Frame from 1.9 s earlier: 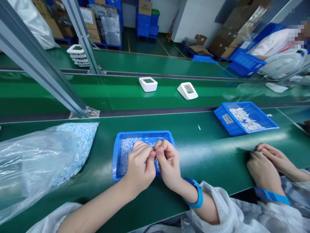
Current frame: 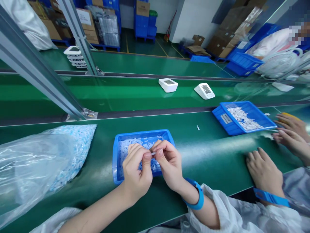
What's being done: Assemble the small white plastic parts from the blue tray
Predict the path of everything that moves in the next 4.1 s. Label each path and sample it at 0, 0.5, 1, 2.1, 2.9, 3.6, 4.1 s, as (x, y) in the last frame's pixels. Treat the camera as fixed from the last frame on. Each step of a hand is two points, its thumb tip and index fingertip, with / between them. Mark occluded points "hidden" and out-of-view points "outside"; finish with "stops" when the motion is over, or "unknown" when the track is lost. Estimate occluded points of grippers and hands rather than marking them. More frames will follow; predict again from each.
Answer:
small white plastic part: (153, 153) (180, 140) (197, 131) stops
small white plastic part: hidden hidden hidden (150, 142) (159, 145) (155, 148) (153, 147)
left hand: (148, 152)/(152, 163) (149, 152)/(157, 151) (145, 163)/(149, 162) (150, 143)/(150, 145) (156, 142)/(153, 153) (158, 141)/(153, 153) (156, 144)/(150, 155)
right hand: (156, 150)/(154, 156) (187, 128)/(185, 126) (167, 160)/(165, 167) (152, 144)/(149, 144) (163, 139)/(161, 144) (158, 145)/(161, 151) (154, 147)/(158, 157)

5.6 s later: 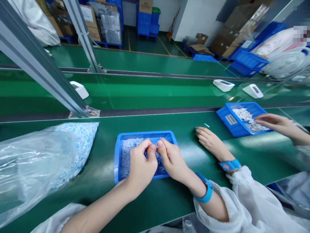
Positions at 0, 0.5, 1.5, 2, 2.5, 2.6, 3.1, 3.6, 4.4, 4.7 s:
blue plastic tray of small parts: (147, 156) (147, 156) (147, 156) (147, 156) (147, 156) (147, 156) (148, 157) (141, 166) (131, 167) (130, 168)
small white plastic part: (156, 146) (154, 147) (158, 147) (158, 146) (159, 148) (163, 145) (190, 140) (214, 135) stops
left hand: (153, 144)/(151, 156) (151, 146)/(150, 157) (156, 147)/(158, 159) (153, 140)/(156, 152) (158, 144)/(160, 155) (161, 146)/(164, 151) (137, 134)/(144, 130) (119, 149)/(123, 149) (124, 140)/(128, 142) (124, 141)/(128, 142)
right hand: (158, 143)/(160, 154) (154, 145)/(158, 156) (161, 148)/(162, 159) (163, 145)/(159, 153) (161, 146)/(161, 156) (168, 140)/(167, 149) (193, 129)/(191, 124) (166, 153)/(163, 158) (144, 182)/(143, 182) (139, 179)/(139, 180)

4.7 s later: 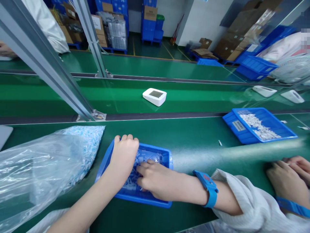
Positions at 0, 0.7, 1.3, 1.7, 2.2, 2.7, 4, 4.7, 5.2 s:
small white plastic part: hidden hidden (157, 151) (151, 152) (153, 154) (156, 156) (159, 156) (158, 156) (156, 157)
left hand: (129, 146)/(133, 147) (132, 174)/(139, 171) (157, 153)/(158, 153) (154, 151)/(154, 160) (153, 148)/(150, 164) (152, 149)/(153, 166) (154, 155)/(156, 168) (153, 152)/(155, 164) (151, 152)/(152, 167)
right hand: (144, 186)/(144, 187) (154, 164)/(149, 166) (159, 146)/(157, 144) (153, 153)/(150, 153) (155, 152)/(155, 157) (160, 153)/(157, 157) (159, 154)/(163, 165) (161, 152)/(161, 158) (160, 155)/(155, 159)

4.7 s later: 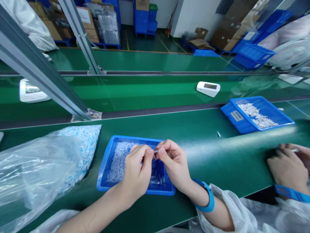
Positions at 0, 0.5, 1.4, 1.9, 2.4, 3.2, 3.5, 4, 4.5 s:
small white plastic part: (155, 151) (154, 153) (153, 156) (155, 153) (155, 157) (156, 161) (158, 160) (192, 140) (214, 127)
left hand: (151, 148)/(154, 160) (149, 148)/(151, 163) (147, 155)/(151, 170) (150, 152)/(152, 166) (151, 155)/(153, 169) (150, 163)/(153, 173) (157, 159)/(155, 173) (152, 148)/(156, 151) (144, 148)/(151, 147)
right hand: (159, 148)/(160, 154) (158, 151)/(153, 155) (155, 154)/(155, 170) (157, 150)/(157, 165) (158, 157)/(155, 165) (158, 161)/(152, 164) (160, 162)/(156, 169) (206, 130)/(204, 128) (157, 180)/(155, 189)

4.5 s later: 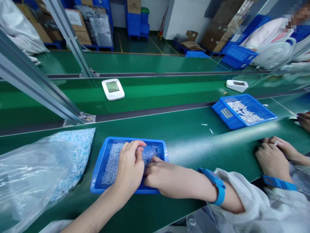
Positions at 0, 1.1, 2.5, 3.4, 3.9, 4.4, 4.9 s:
small white plastic part: hidden hidden (145, 149) (159, 141) (157, 152) stops
left hand: (138, 149)/(146, 147) (137, 149)/(145, 148) (138, 150)/(142, 153) (151, 141)/(152, 158) (153, 148)/(155, 164) (155, 150)/(156, 166) (153, 152)/(157, 166)
right hand: (152, 180)/(151, 189) (150, 171)/(144, 173) (152, 149)/(143, 152) (157, 143)/(157, 143) (158, 146)/(159, 153) (162, 146)/(165, 155) (160, 149)/(162, 158)

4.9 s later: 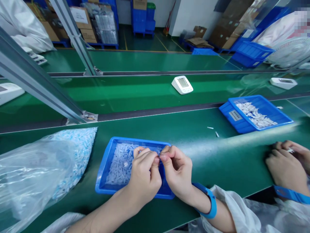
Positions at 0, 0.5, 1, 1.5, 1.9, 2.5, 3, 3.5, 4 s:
small white plastic part: (159, 157) (158, 157) (159, 156) (160, 157) (160, 159) (162, 158) (158, 159) (157, 156) (164, 162)
left hand: (154, 156)/(157, 171) (154, 158)/(158, 171) (155, 157)/(159, 169) (154, 155)/(158, 171) (154, 157)/(157, 171) (154, 156)/(155, 172) (153, 157)/(155, 173) (155, 158)/(158, 172) (157, 162)/(161, 173)
right hand: (161, 153)/(163, 164) (158, 153)/(166, 163) (157, 153)/(165, 163) (161, 156)/(161, 156) (162, 158)/(168, 166) (166, 159)/(162, 160) (160, 157)/(161, 169) (159, 156)/(162, 168) (168, 165)/(160, 168)

